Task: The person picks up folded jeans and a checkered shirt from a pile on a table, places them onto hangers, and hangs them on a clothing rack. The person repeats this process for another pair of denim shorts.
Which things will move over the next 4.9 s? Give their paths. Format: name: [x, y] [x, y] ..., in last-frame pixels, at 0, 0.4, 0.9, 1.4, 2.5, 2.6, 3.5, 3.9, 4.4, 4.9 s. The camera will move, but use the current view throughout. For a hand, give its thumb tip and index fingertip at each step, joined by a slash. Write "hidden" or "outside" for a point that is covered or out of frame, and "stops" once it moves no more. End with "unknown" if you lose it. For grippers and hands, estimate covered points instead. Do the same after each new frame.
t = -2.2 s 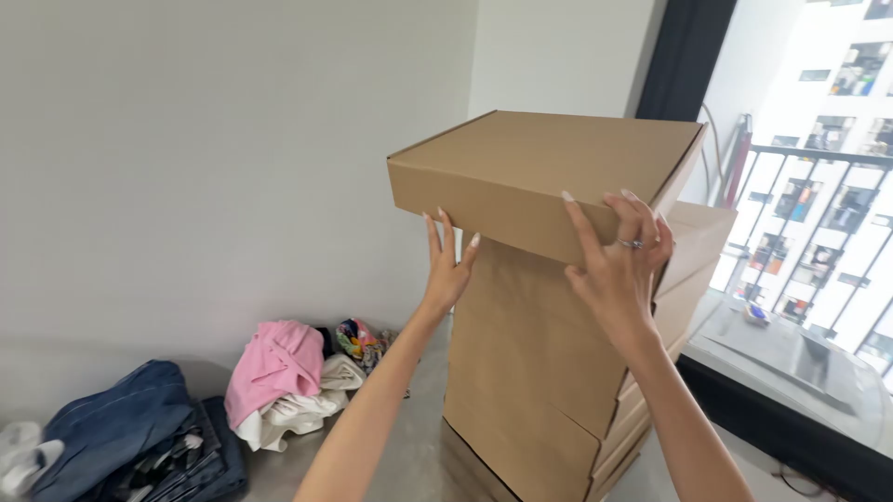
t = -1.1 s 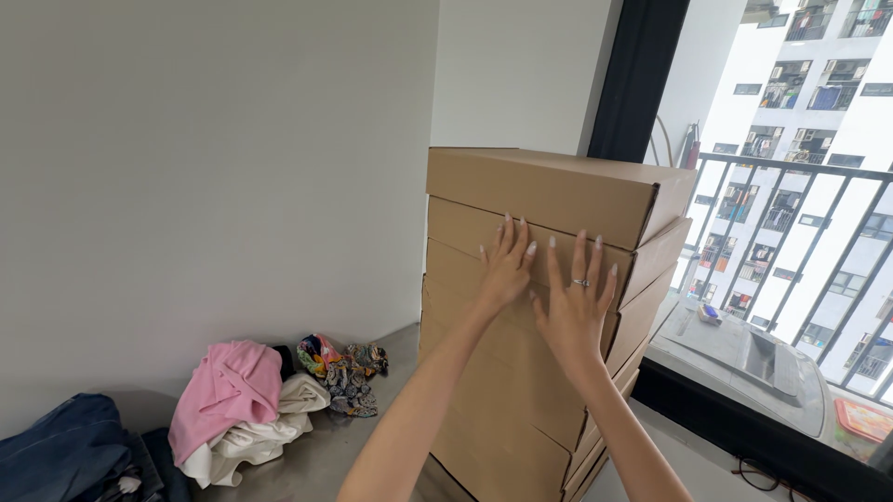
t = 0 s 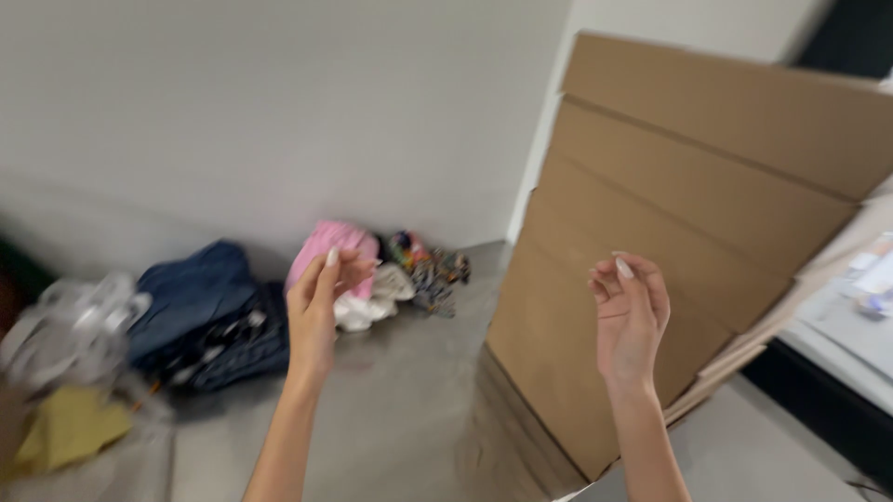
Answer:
colorful patterned cloth: [427, 269] [427, 269] [427, 269] [427, 269] [423, 258] [429, 268] [312, 224] [320, 232] [320, 232] [318, 248]
left hand: [335, 254]/[359, 252] [273, 400]/[295, 397] [225, 433]/[249, 428] [250, 392]/[270, 389] [277, 301]/[291, 305] [282, 303]/[295, 304] [272, 302]/[287, 304] stops
right hand: [623, 271]/[620, 261] [445, 363]/[442, 357] [404, 397]/[401, 394] [398, 356]/[396, 354] [413, 281]/[432, 263] [427, 283]/[440, 274] [322, 247]/[323, 225] [332, 225]/[342, 226] [344, 226]/[341, 208] [291, 282]/[291, 262]

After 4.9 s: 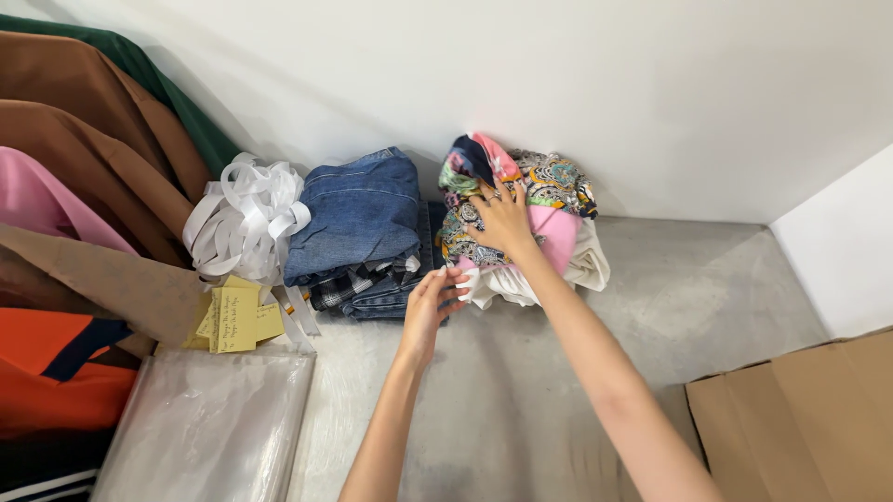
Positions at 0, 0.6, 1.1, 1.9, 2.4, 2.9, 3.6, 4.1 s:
colorful patterned cloth: [509, 191] [500, 198] [482, 213] stops
dark blue denim jeans: [354, 215] [354, 215] [354, 215] [354, 215] [354, 215] [354, 215] [368, 213] [365, 199]
left hand: [444, 271]/[462, 273] [432, 266]/[451, 269] [412, 272]/[437, 271] [384, 429]/[414, 418] [345, 455]/[372, 443] [345, 358]/[349, 355] [392, 234]/[399, 198] [350, 224]/[341, 181]
right hand: [464, 228]/[470, 200] [460, 215]/[462, 198] [530, 227]/[527, 216] outside outside [480, 410]/[477, 394] [453, 354]/[457, 345] [440, 355]/[441, 348]

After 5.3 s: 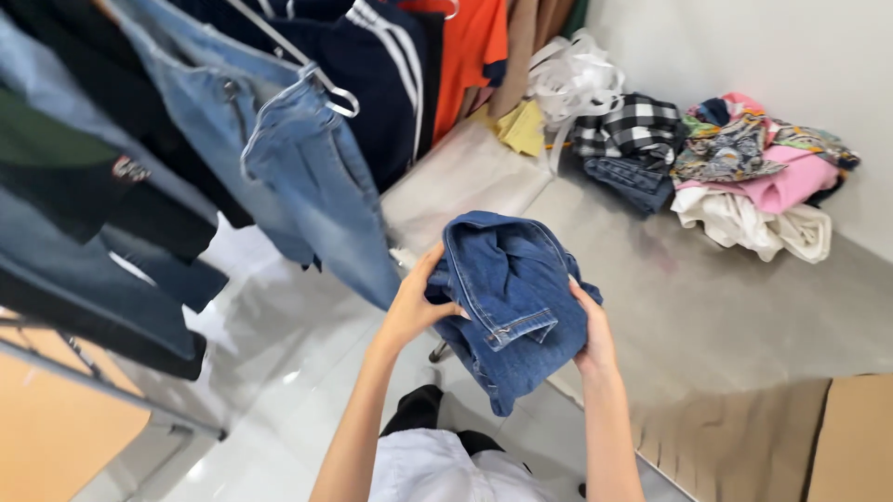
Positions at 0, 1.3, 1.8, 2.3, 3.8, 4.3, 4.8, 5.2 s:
dark blue denim jeans: [513, 300] [232, 345] [177, 426] [234, 396] [131, 427] [174, 382] [171, 399] [103, 447]
left hand: [471, 314]/[450, 239] [264, 338]/[259, 322] [245, 354]/[239, 337] [196, 372]/[195, 349] [129, 367]/[124, 373] [99, 343]/[113, 348] [68, 396]/[47, 405] [55, 402]/[42, 401]
right hand: [569, 275]/[562, 277] [307, 288]/[331, 293] [236, 397]/[248, 323] [355, 308]/[361, 295] [312, 339]/[324, 296] [295, 400]/[308, 326] [266, 294]/[277, 300] [36, 362]/[31, 357]

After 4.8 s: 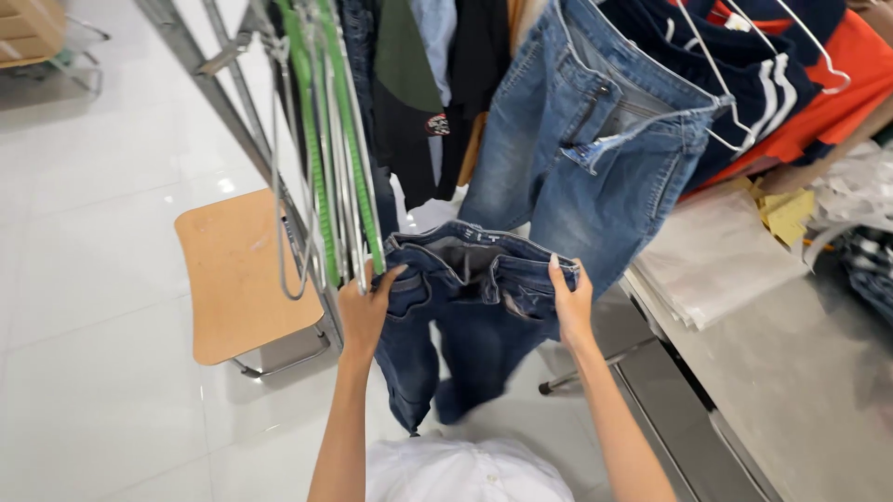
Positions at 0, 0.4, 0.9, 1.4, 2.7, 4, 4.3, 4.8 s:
dark blue denim jeans: [467, 307] [449, 318] [417, 324] [410, 315] [548, 377] [585, 392] [590, 402] [569, 393]
white wire hanger: hidden hidden [359, 131] [403, 79] outside [731, 285] [711, 302] [593, 310]
left hand: [397, 269]/[376, 269] [403, 270]/[374, 265] [392, 251]/[376, 273] [391, 260]/[379, 249] [455, 297]/[475, 293] [529, 264]/[511, 206] [544, 266]/[524, 205] [522, 265]/[487, 192]
right hand: [551, 259]/[552, 267] [460, 235]/[455, 230] [373, 230]/[367, 225] [426, 194]/[415, 173] [716, 341]/[722, 335] [731, 423]/[723, 403] [745, 437]/[734, 418] [698, 422]/[683, 424]

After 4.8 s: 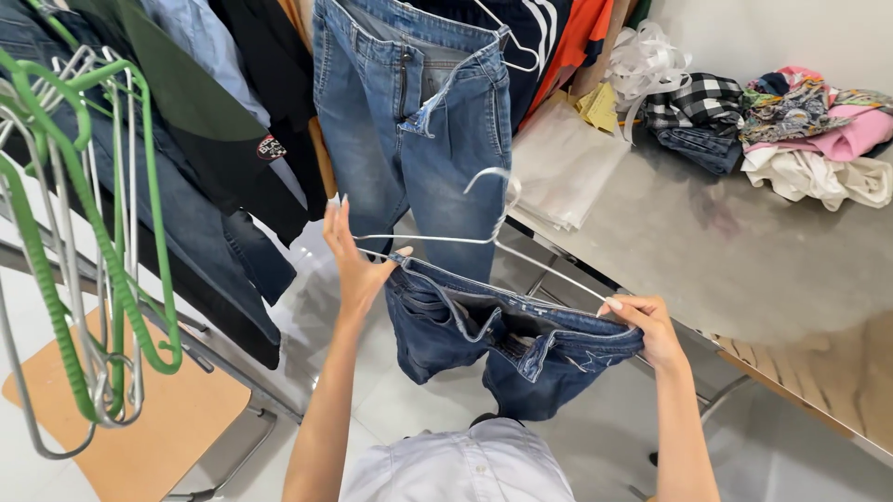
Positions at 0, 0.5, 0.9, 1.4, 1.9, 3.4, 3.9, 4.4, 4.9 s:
dark blue denim jeans: [502, 339] [447, 325] [414, 323] [420, 317] [426, 299] [410, 310] [438, 312] [440, 316] [432, 320]
white wire hanger: [488, 258] [437, 242] [410, 212] [412, 168] [421, 140] [385, 196] [412, 219] [415, 225] [412, 238]
left hand: [412, 249]/[344, 197] [317, 257]/[317, 269] [292, 245]/[295, 262] [304, 215]/[308, 229] [329, 201]/[338, 216] [284, 230]/[283, 245] [301, 256]/[303, 266] [298, 253]/[302, 262] [279, 247]/[285, 259]
right hand: [605, 305]/[596, 313] [546, 243]/[542, 266] [512, 257]/[502, 294] [509, 259]/[521, 306] [515, 256]/[499, 288] [528, 290]/[531, 281] [566, 249]/[573, 220] [600, 258]/[602, 222] [587, 267]/[572, 243]

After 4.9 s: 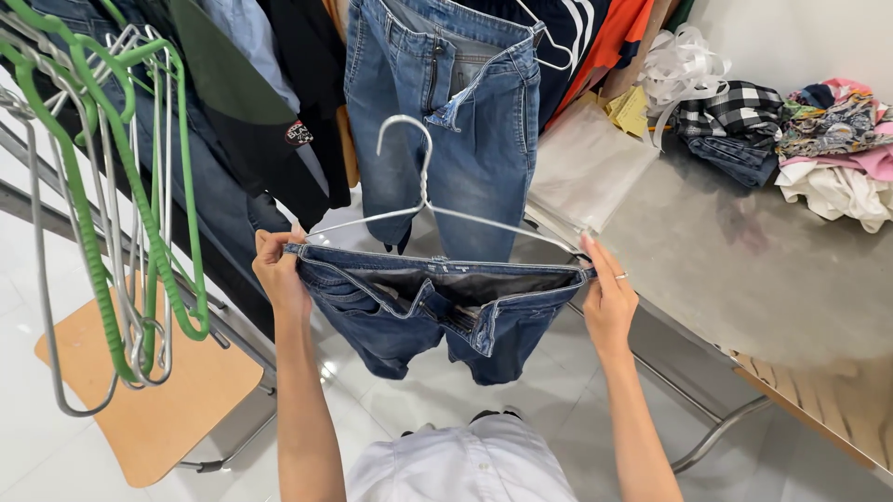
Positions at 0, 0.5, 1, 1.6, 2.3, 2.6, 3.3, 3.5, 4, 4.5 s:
dark blue denim jeans: [444, 310] [450, 318] [453, 320] [430, 312] [444, 294] [442, 306] [445, 249] [449, 217] [443, 109] [453, 100]
white wire hanger: [430, 227] [430, 239] [464, 248] [453, 243] [479, 234] [480, 243] [463, 181] [463, 144] outside outside
left hand: [301, 227]/[305, 240] [303, 229]/[304, 237] [338, 238]/[338, 247] [313, 223]/[302, 225] [332, 249]/[327, 242] [332, 274]/[343, 266] [337, 189]/[349, 179] [331, 132]/[344, 143] [323, 63]/[331, 61] [343, 66]/[354, 65]
right hand: [603, 269]/[589, 243] [581, 285]/[574, 274] [585, 292]/[574, 280] [532, 271]/[527, 276] [552, 247]/[546, 249] [549, 249]/[548, 252] [540, 198]/[539, 208] [533, 166]/[534, 178] [517, 39]/[514, 58] [537, 21]/[531, 39]

